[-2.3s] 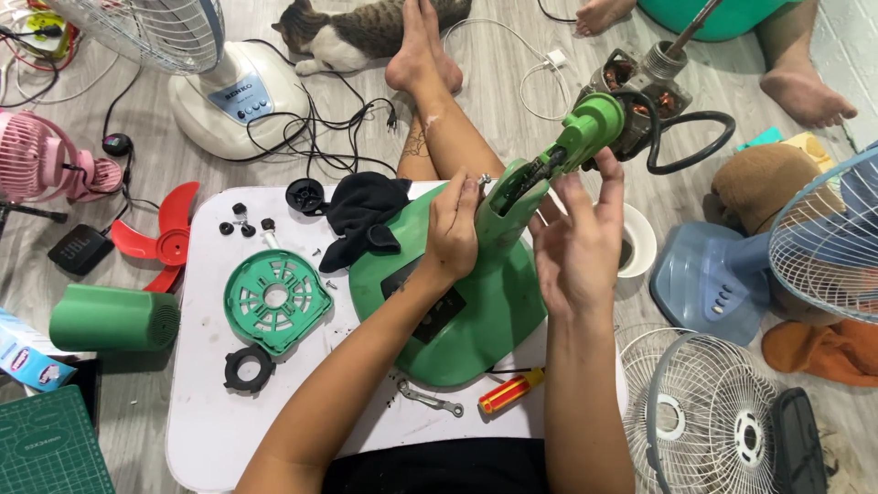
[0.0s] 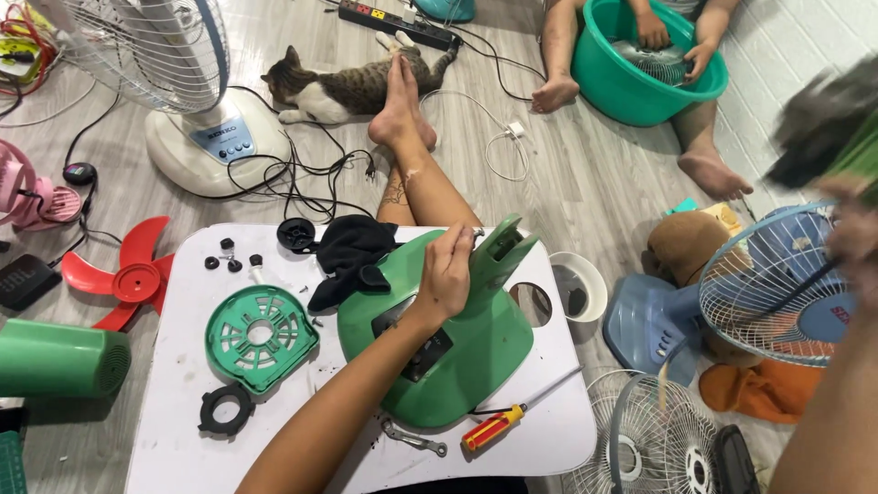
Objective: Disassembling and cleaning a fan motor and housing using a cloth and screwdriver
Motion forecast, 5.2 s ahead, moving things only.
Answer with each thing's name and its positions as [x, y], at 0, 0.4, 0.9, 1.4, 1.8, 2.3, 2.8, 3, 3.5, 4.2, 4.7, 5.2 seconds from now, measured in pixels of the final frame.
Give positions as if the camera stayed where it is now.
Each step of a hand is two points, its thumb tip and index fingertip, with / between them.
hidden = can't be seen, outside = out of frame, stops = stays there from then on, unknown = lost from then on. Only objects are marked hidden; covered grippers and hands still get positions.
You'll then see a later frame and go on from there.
green fan base with neck: [439, 329] [436, 340] [508, 281] [548, 151] [518, 216] [522, 208] stops
fan motor with green bracket and cord: [830, 126] [669, 298] [690, 345] [697, 355] [680, 340] [656, 316] [491, 280] [461, 297] [435, 291] [429, 311] stops
metal torsion spring: hidden hidden hidden hidden hidden hidden hidden hidden hidden [518, 336] [564, 314] [558, 337]
long silver bolt: [477, 232] [465, 235] [494, 192] [509, 169] [518, 156] hidden hidden hidden [364, 217] [371, 250] [375, 253] [392, 250]
left hand: [466, 231]/[466, 257] [501, 294]/[471, 251] [555, 188]/[515, 115] [584, 126]/[560, 89] [538, 189]/[517, 163] [486, 155]/[460, 166] [344, 253]/[347, 251] [336, 242]/[333, 238] [357, 225]/[357, 218] [357, 255]/[370, 248] [353, 258]/[365, 251] [355, 282]/[357, 269]
right hand: [865, 218]/[818, 193] [738, 359]/[703, 319] [751, 436]/[708, 380] [753, 449]/[715, 397] [727, 425]/[701, 384] [711, 401]/[677, 358] [520, 354]/[519, 312] [482, 378]/[480, 340] [479, 366]/[458, 331] [530, 341]/[517, 320] [564, 329]/[559, 296] [544, 350]/[554, 318]

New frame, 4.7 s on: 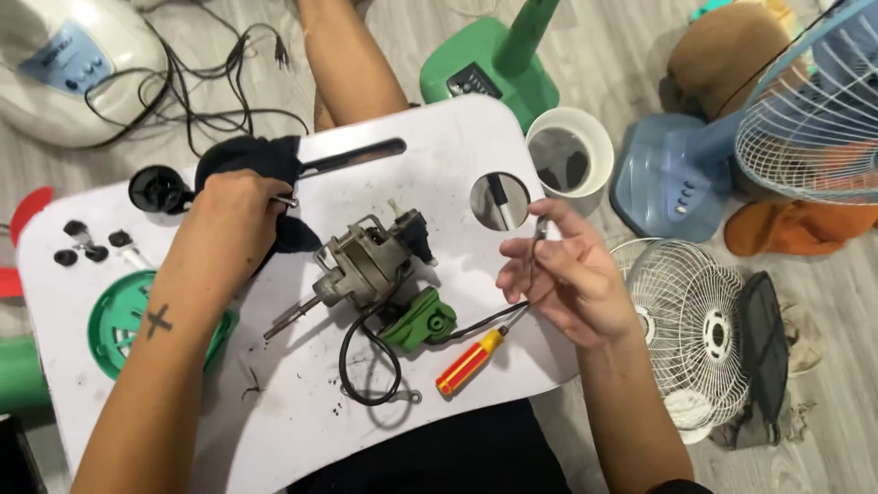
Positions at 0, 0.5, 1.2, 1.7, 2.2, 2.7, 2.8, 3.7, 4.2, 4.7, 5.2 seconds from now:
fan motor with green bracket and cord: [373, 268] [373, 268] [373, 268] [373, 268] [373, 268] [361, 267] [361, 267] [365, 249] stops
metal torsion spring: [540, 229] [537, 257] [430, 314] [431, 316] [432, 323] [431, 328] [430, 328] [426, 316] [419, 316] [419, 317] [439, 304]
left hand: [266, 209]/[281, 193] [257, 253]/[259, 234] [299, 372]/[307, 361] [344, 422]/[353, 409] [416, 418]/[425, 396] [427, 380]/[412, 325] [423, 382]/[414, 325] [397, 350]/[391, 307] [399, 343]/[390, 305] [400, 338]/[377, 296] [398, 340]/[380, 298]
right hand: [541, 249]/[533, 205] [522, 273]/[529, 235] [450, 325]/[438, 312] [450, 333]/[437, 317] [458, 331]/[450, 318] [454, 334]/[449, 322] [454, 335]/[451, 323] [452, 318]/[448, 311] [446, 327]/[437, 315] [453, 329]/[437, 312] [471, 304]/[460, 292]

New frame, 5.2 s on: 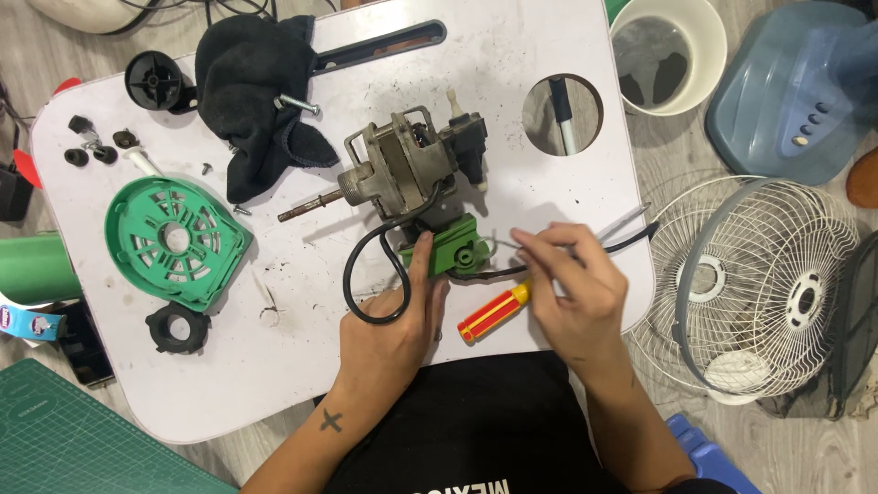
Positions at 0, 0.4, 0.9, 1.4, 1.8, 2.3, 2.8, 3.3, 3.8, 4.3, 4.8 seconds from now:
fan motor with green bracket and cord: [405, 169] [419, 185] stops
metal torsion spring: [487, 246] [514, 208] [505, 212] outside outside outside hidden hidden hidden hidden hidden
left hand: [436, 278]/[420, 230] [411, 315]/[409, 295] [421, 280]/[398, 282] [418, 283]/[414, 266] [382, 291]/[387, 272] [333, 268]/[337, 254] [225, 187]/[203, 141] unknown
right hand: [524, 251]/[514, 235] [538, 231]/[535, 208] [525, 234]/[525, 214] [626, 144]/[616, 121] outside outside unknown

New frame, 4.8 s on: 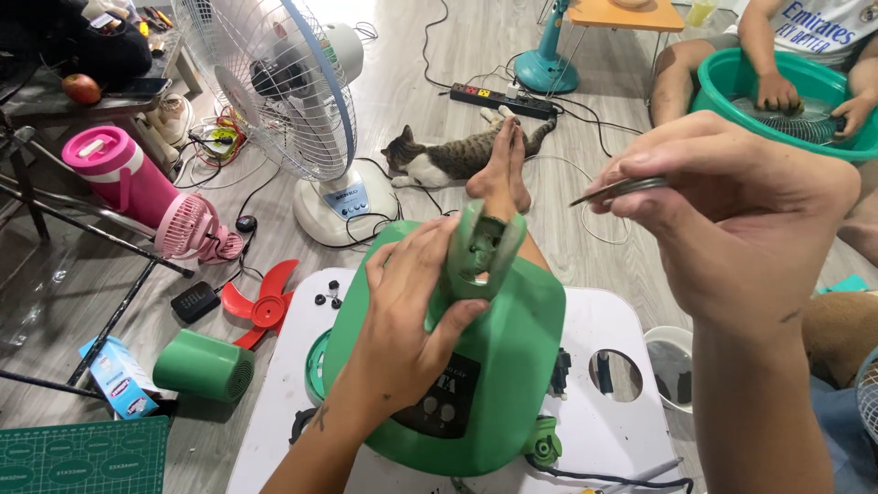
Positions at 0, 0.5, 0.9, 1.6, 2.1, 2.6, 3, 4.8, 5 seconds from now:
green fan base with neck: [447, 343] [440, 334] [439, 322] [461, 324] [461, 329] [456, 330] [459, 331] hidden [651, 248]
metal torsion spring: [631, 187] [536, 236] [532, 260] [526, 301] [525, 297] [641, 273] [624, 227] hidden hidden
left hand: [484, 303]/[461, 221] [511, 320]/[484, 234] [516, 339]/[489, 255] [503, 335]/[480, 253] [506, 331]/[481, 251] [508, 334]/[483, 253] [508, 332]/[482, 249] [491, 287]/[488, 281] [461, 321]/[461, 321]
right hand: [606, 202]/[637, 166] [551, 255]/[563, 229] [547, 278]/[557, 255] [560, 298]/[548, 275] [531, 329]/[538, 285] [640, 324]/[653, 236] [631, 239]/[618, 208] unknown

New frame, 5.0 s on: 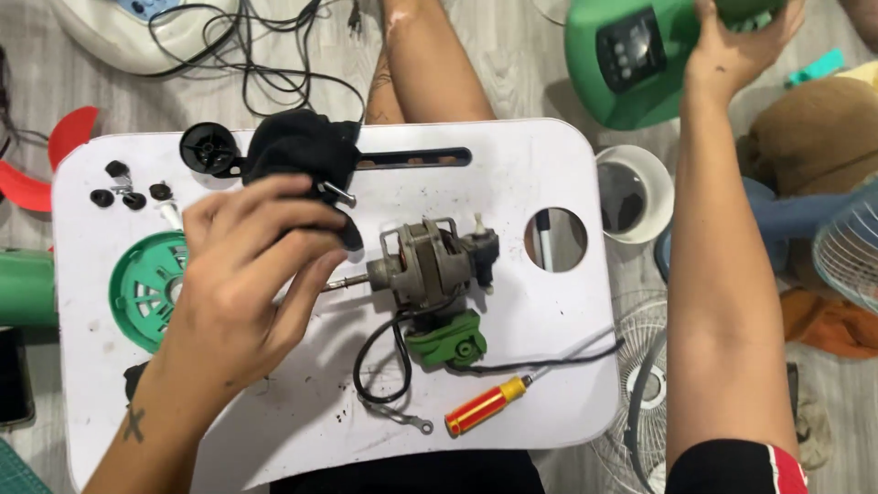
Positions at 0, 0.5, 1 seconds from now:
green fan base with neck: [645, 58] [634, 104] [613, 102]
left hand: [336, 257]/[335, 256] [300, 294]/[308, 274] [305, 307]/[311, 288]
right hand: outside [686, 84]/[735, 71] [663, 141]/[648, 109]

